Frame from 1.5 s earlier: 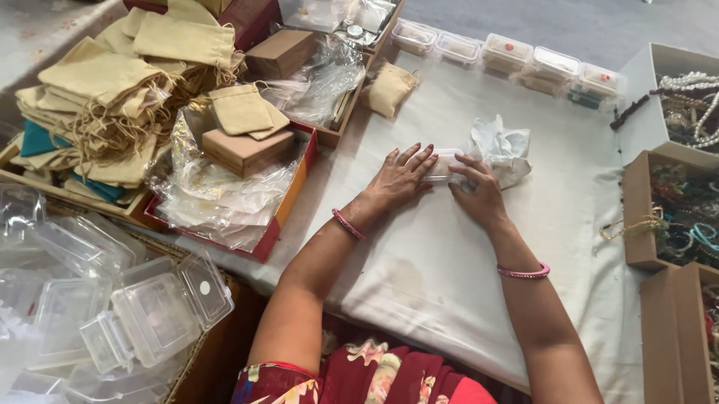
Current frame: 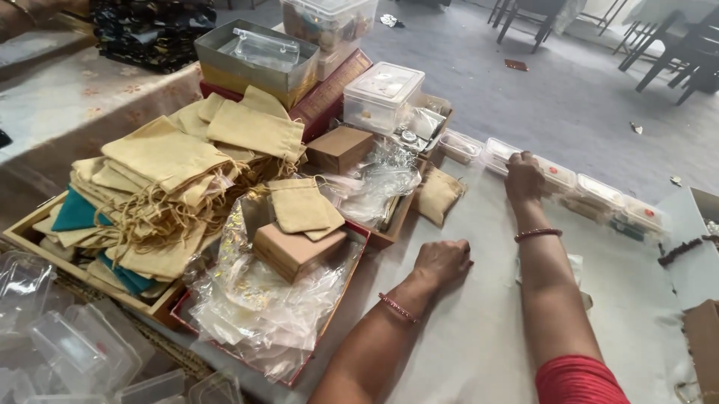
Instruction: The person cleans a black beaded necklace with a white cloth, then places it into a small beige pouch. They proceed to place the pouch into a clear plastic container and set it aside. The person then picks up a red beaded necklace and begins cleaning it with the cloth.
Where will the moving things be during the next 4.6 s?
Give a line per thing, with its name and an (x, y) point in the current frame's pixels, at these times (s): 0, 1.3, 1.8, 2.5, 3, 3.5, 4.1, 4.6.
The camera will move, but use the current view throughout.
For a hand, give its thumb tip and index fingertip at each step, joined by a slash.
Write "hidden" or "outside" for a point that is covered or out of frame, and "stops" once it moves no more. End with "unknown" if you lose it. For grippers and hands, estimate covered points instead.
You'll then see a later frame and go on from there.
white cloth: (573, 276) (573, 276) (573, 276) (573, 276) (573, 276) (573, 276) (573, 276) (524, 254)
left hand: (474, 262)/(462, 254) (471, 262)/(462, 253) (470, 261)/(462, 252) (439, 256)/(433, 246) (435, 255)/(428, 245) (436, 254)/(427, 244) (455, 248)/(448, 239) (449, 257)/(451, 248)
right hand: (512, 163)/(513, 161) (515, 176)/(517, 173) (512, 176)/(515, 175) outside outside (710, 326)/outside (601, 245)/(597, 233) (505, 262)/(519, 253)

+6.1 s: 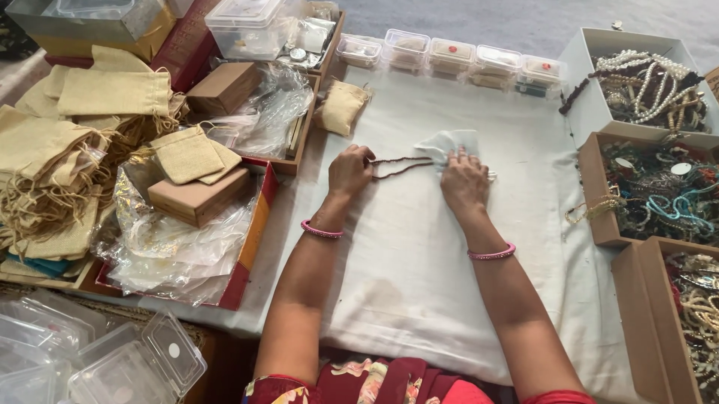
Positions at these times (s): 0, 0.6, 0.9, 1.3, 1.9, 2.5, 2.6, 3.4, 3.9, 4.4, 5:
white cloth: (453, 149) (416, 156) (455, 149) (417, 162) (454, 134) (473, 137) (460, 131) (421, 152) (466, 146) (453, 151) (450, 153)
red beaded necklace: (402, 166) (393, 177) (415, 170) (467, 164) (420, 171) (427, 171) (424, 171) (403, 184) (421, 173) (415, 174) (419, 187)
left hand: (370, 161)/(373, 158) (382, 169)/(379, 156) (382, 174)/(382, 153) (394, 187)/(387, 167) (397, 185)/(388, 175) (394, 179)/(386, 172) (395, 179)/(387, 170) (393, 176)/(392, 172) (397, 173)/(389, 170) (406, 178)/(394, 165) (406, 183)/(398, 180)
right hand: (445, 165)/(448, 153) (411, 181)/(410, 164) (450, 166)/(454, 160) (411, 181)/(405, 160) (454, 159)/(450, 142) (481, 156)/(486, 140) (470, 153)/(468, 134) (435, 167)/(421, 154) (470, 162)/(464, 149) (447, 165)/(438, 159) (450, 169)/(436, 157)

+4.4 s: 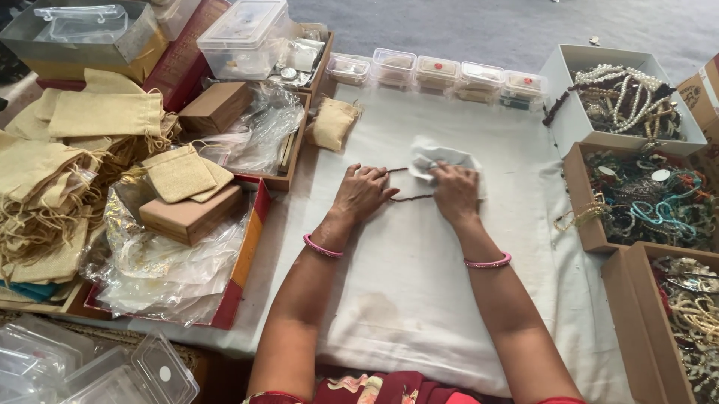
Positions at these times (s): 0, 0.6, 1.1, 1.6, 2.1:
red beaded necklace: (407, 186) (411, 198) (416, 206) (412, 189) (404, 192)
left hand: (398, 190)/(386, 178) (398, 195)/(390, 192) (406, 204)/(401, 198) (384, 183)/(378, 180) (389, 183)/(378, 177)
right hand: (437, 176)/(428, 171) (441, 180)/(426, 168) (433, 182)/(418, 177) (460, 166)/(453, 157) (430, 177)/(431, 166)

